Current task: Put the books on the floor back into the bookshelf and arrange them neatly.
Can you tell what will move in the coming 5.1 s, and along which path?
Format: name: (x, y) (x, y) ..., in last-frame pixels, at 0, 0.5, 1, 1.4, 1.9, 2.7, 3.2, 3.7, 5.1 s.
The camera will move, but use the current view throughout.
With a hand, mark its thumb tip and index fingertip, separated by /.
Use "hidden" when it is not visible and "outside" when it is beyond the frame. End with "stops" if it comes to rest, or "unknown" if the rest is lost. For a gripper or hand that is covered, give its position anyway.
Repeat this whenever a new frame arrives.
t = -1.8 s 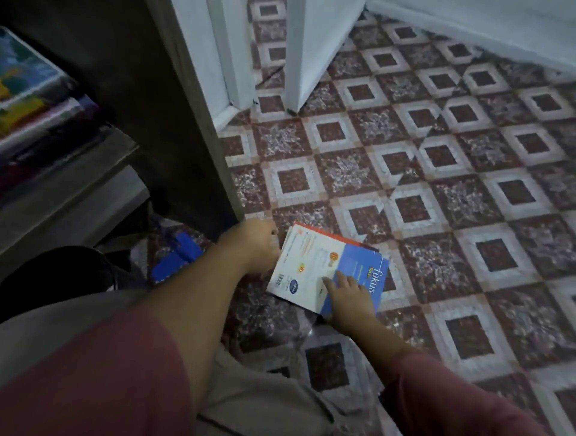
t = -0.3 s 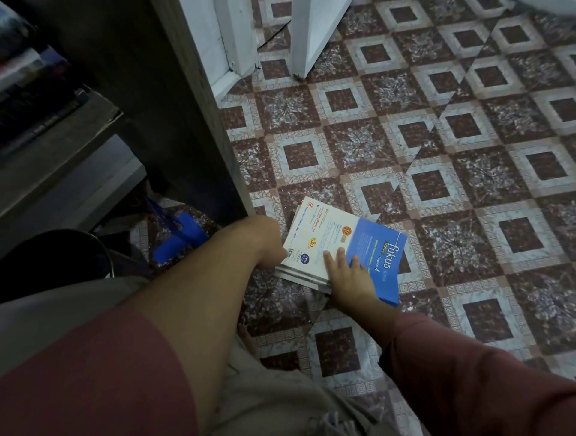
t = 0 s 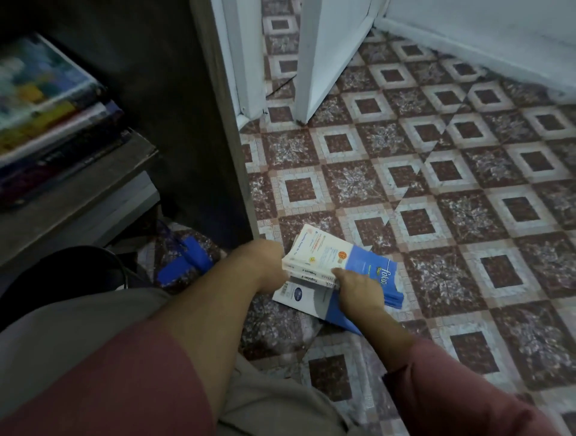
blue and white Fokus textbook pair: (342, 267) (333, 292) (27, 232) outside outside outside stops
blue and white Fokus textbook pair: (320, 303) (320, 303) (320, 303) (320, 303) (320, 303) (320, 303) (320, 303) (320, 303) (333, 270)
left hand: (289, 270)/(284, 258) (276, 322)/(282, 239) outside outside outside (74, 286)/(54, 234) (301, 287)/(289, 261) (288, 281)/(285, 262) (281, 292)/(271, 276)
right hand: (347, 286)/(336, 269) (336, 296)/(318, 268) outside outside outside (66, 277)/(52, 233) (336, 278)/(333, 254) (323, 316)/(328, 272) (325, 305)/(328, 271)

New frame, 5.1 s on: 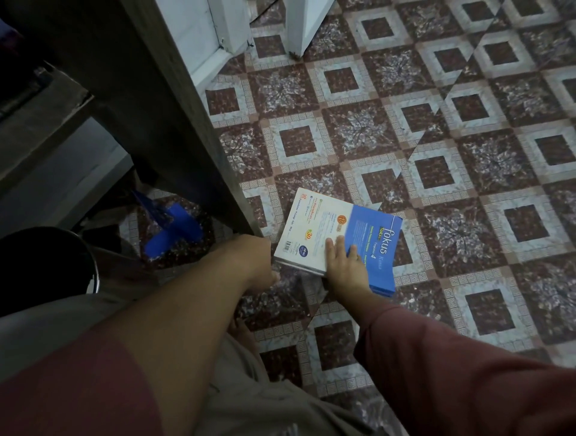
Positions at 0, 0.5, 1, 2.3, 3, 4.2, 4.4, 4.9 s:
blue and white Fokus textbook pair: (340, 241) (353, 229) (170, 259) outside outside stops
orange and purple mathematics book: (333, 252) (333, 252) (333, 252) (333, 252) (333, 252) (333, 252) (341, 225) (336, 209)
left hand: (280, 271)/(268, 252) (294, 243)/(306, 184) unknown
right hand: (331, 274)/(334, 237) (368, 244)/(364, 224) unknown

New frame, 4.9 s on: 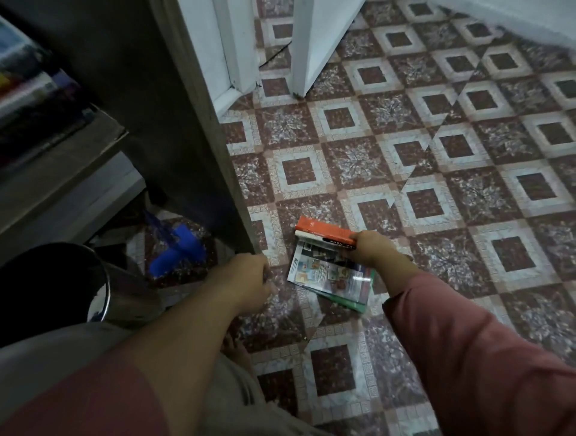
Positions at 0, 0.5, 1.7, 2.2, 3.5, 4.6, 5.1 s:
orange and purple mathematics book: (333, 234) (305, 241) outside outside hidden hidden hidden
black Hot Tips book: (324, 242) (323, 294) outside outside hidden hidden hidden
bundle of colorful magazines: (330, 274) (330, 274) (330, 274) (330, 274) (330, 274) (330, 256) (332, 262)
left hand: (274, 283)/(270, 270) (279, 281)/(279, 213) outside outside (283, 263)/(282, 247) (283, 260)/(283, 242) (279, 265)/(280, 249)
right hand: (345, 251)/(347, 247) (318, 274)/(312, 259) outside outside (329, 293)/(328, 257) (328, 273)/(331, 259) (327, 288)/(329, 264)

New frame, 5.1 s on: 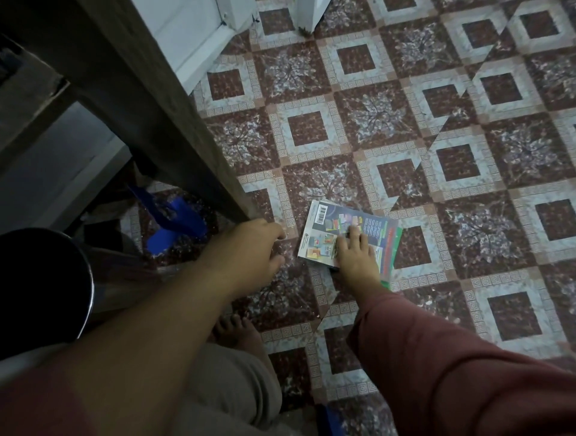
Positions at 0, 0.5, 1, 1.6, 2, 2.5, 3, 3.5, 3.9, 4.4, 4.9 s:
bundle of colorful magazines: (349, 240) (353, 231) (340, 221) (338, 239) (332, 264) hidden outside outside outside stops
left hand: (287, 251)/(287, 230) (299, 250)/(301, 227) (312, 241)/(308, 222) (309, 245)/(307, 217) (282, 269)/(288, 234) unknown
right hand: (341, 265)/(344, 238) (349, 244)/(346, 221) (342, 219)/(353, 193) (346, 238)/(347, 222) (355, 265)/(342, 247) unknown

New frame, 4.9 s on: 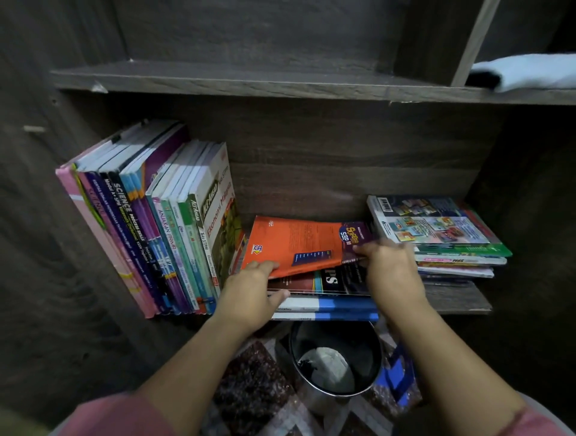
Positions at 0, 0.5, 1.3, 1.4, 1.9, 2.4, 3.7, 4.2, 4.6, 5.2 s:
orange and purple mathematics book: (306, 247) (259, 208) (224, 215) stops
black Hot Tips book: (320, 282) (320, 282) (320, 282) (320, 282) (320, 282) (300, 246) (228, 222) (228, 216) stops
left hand: (289, 285)/(279, 255) (250, 243)/(246, 245) (221, 256)/(220, 282) (229, 255)/(236, 274) (257, 254)/(246, 236) (279, 279)/(264, 268) (212, 246)/(197, 190) (208, 248)/(146, 190) (211, 242)/(161, 192) (222, 246)/(190, 190)
right hand: (373, 256)/(354, 244) (317, 258)/(301, 230) (327, 303)/(328, 264) (327, 303)/(329, 265) (351, 298)/(345, 260) (359, 249)/(345, 229) (311, 300)/(309, 282) (318, 301)/(316, 283) (315, 304)/(315, 282) (312, 313)/(313, 280)

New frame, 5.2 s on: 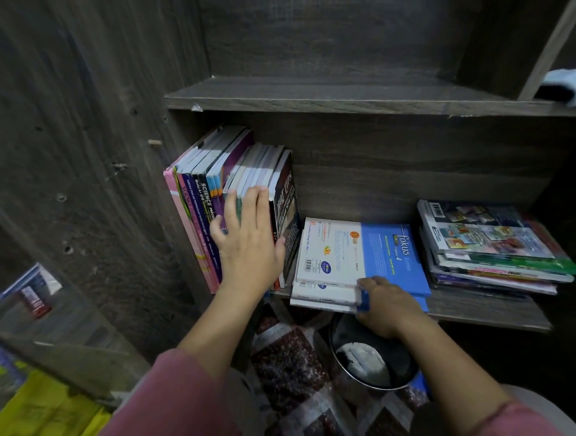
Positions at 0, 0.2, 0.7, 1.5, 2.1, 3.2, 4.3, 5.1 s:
orange and purple mathematics book: (268, 175) (268, 175) (272, 190) (271, 193) (253, 293) (252, 298) (280, 213) (249, 239)
black Hot Tips book: (286, 211) (286, 211) (286, 211) (286, 211) (292, 226) (312, 178) (342, 186) (280, 217)
bunch of green-spined workbooks: (255, 178) (255, 178) (255, 178) (255, 178) (255, 178) (293, 222) (318, 228) (263, 233)
left hand: (281, 239)/(257, 190) (278, 232)/(259, 190) (260, 228)/(256, 221) (272, 219)/(261, 157) (248, 268)/(247, 195) (234, 237)/(246, 177) (277, 224)/(268, 192) (252, 246)/(201, 178)
right hand: (355, 307)/(358, 277) (354, 308)/(358, 276) (354, 312)/(357, 281) (341, 303)/(348, 277) (273, 205)/(274, 162) (304, 211)/(311, 184) (311, 229)/(323, 194) (269, 270)/(277, 210)

